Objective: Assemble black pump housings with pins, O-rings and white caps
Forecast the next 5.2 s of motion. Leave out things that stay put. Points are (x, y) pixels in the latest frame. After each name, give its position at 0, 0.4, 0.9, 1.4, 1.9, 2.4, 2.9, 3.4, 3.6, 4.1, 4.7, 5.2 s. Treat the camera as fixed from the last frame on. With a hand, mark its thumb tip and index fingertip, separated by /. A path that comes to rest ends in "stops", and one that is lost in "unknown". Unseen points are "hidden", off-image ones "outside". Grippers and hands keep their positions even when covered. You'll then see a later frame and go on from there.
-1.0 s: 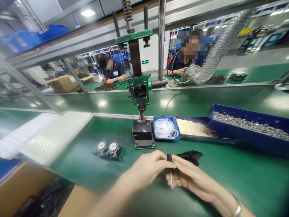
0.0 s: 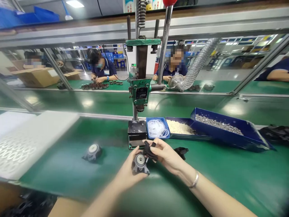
black pump cover with spout: (151, 151) (141, 152) (141, 161) (143, 162) (144, 162) (161, 169) (166, 171) (167, 171) (166, 171) (166, 171) (167, 174) (161, 167)
black pump housing with white rotor: (140, 163) (140, 165) (136, 168) (136, 170) (141, 171) (162, 175) (167, 175) (169, 172) (169, 172) (169, 173) (169, 175) (158, 168)
left hand: (134, 177)/(127, 149) (135, 177)/(126, 148) (135, 179)/(129, 153) (135, 178)/(130, 159) (134, 178)/(131, 161) (148, 175)/(151, 163) (155, 177)/(158, 164) (150, 175)/(156, 162) (149, 175)/(156, 162) (150, 176)/(156, 161) (153, 178)/(157, 162) (152, 179)/(145, 149)
right hand: (139, 150)/(143, 151) (127, 153)/(131, 152) (126, 163)/(133, 161) (127, 162)/(134, 163) (127, 166)/(134, 164) (192, 116)/(193, 116) (196, 115)/(197, 117) (165, 166)/(165, 168) (165, 170)/(162, 168) (192, 147)/(188, 138) (200, 117)/(202, 121) (153, 160)/(151, 162)

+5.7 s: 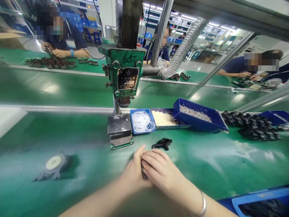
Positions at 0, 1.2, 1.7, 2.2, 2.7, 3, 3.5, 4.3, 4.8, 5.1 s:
black pump cover with spout: (144, 168) (153, 168) stops
black pump housing with white rotor: (144, 174) (152, 174) (152, 173) (152, 173) (153, 173) (153, 175) (153, 173) (154, 174) (151, 175) (151, 175)
left hand: (138, 179)/(131, 147) (139, 174)/(142, 163) (143, 176)/(144, 163) (140, 171)/(142, 162) (138, 175)/(143, 163) (138, 175)/(143, 163) stops
right hand: (136, 171)/(130, 169) (175, 112)/(178, 115) (173, 111)/(175, 113) (180, 105)/(186, 109) (155, 141)/(153, 141) (143, 155)/(138, 155) (176, 122)/(172, 115) (180, 106)/(182, 110) (149, 181)/(142, 180) (146, 182)/(140, 181)

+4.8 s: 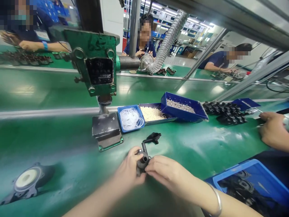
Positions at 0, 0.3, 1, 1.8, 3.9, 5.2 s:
right hand: (138, 176)/(132, 176) (136, 177)/(130, 177) (140, 178)/(133, 176) (143, 181)/(133, 175) (207, 124)/(215, 122) (181, 106)/(180, 105)

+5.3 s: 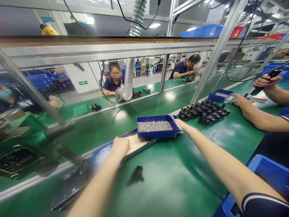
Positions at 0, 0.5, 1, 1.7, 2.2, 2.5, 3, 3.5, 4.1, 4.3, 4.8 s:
black pump cover with spout: (137, 175) (137, 175) (137, 175) (137, 175) (137, 175) (137, 175) (137, 175) (137, 175) (126, 186) (114, 196) (107, 186)
thin metal pin: hidden hidden (110, 180) (111, 191) (111, 193) (111, 196) (114, 197) (110, 206) (125, 175) (109, 186) (112, 185)
small white cap: hidden hidden hidden (105, 192) (109, 195) (110, 197) (112, 201) (107, 206) (123, 173) (108, 183) (109, 184)
left hand: (119, 147)/(115, 149) (110, 183)/(113, 186) (95, 196)/(96, 199) (91, 194)/(94, 202) (95, 195)/(98, 206) (96, 195)/(99, 207) (100, 198)/(102, 214) (93, 200)/outside (108, 210)/(107, 187) outside/(103, 186) (99, 201)/(91, 183)
right hand: (156, 120)/(156, 120) (177, 110)/(176, 114) (96, 189)/(97, 189) (100, 193)/(102, 191) (100, 196)/(104, 199) (100, 201)/(103, 204) (98, 202)/(106, 201) (94, 213)/(101, 213) (113, 180)/(116, 185) (97, 194)/(100, 197) (101, 194)/(102, 198)

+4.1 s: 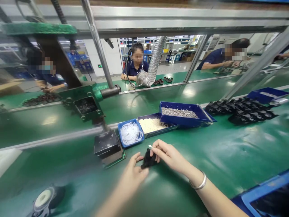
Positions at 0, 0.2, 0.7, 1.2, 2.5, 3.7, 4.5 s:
black pump housing with white rotor: (46, 200) (46, 200) (46, 200) (46, 200) (46, 200) (123, 174) (119, 177)
black pump cover with spout: (149, 159) (139, 163) (130, 154) (131, 155) (139, 156) (128, 154) (120, 167)
thin metal pin: (152, 149) (139, 152) (137, 154) (136, 157) (141, 166) (129, 165) hidden
small white cap: (150, 146) (138, 150) (134, 153) (134, 156) hidden hidden hidden
left hand: (134, 170)/(130, 156) (135, 176)/(129, 153) (127, 162)/(117, 149) (124, 163)/(121, 150) (122, 163)/(129, 155) (117, 192)/(109, 160) (118, 192)/(110, 164)
right hand: (141, 149)/(142, 155) (129, 155)/(130, 158) (128, 158)/(128, 162) (128, 161)/(128, 166) (130, 153)/(127, 157) (117, 154)/(123, 154) (109, 178)/(112, 174)

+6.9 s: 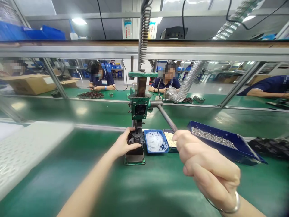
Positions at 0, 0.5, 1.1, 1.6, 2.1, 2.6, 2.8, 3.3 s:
black pump housing with white rotor: (135, 143) (142, 158) (174, 193) (172, 190) (172, 194) (181, 197) stops
black pump cover with spout: (136, 136) (142, 150) (175, 185) (173, 184) (173, 187) (180, 187) stops
press lever with red knob: (174, 128) (202, 99) (163, 64) stops
left hand: (128, 148)/(124, 132) (132, 159)/(127, 143) (165, 193)/(164, 185) (164, 183)/(163, 184) (158, 193)/(164, 188) (160, 173)/(158, 173) (154, 170)/(153, 172) (150, 181)/(153, 184)

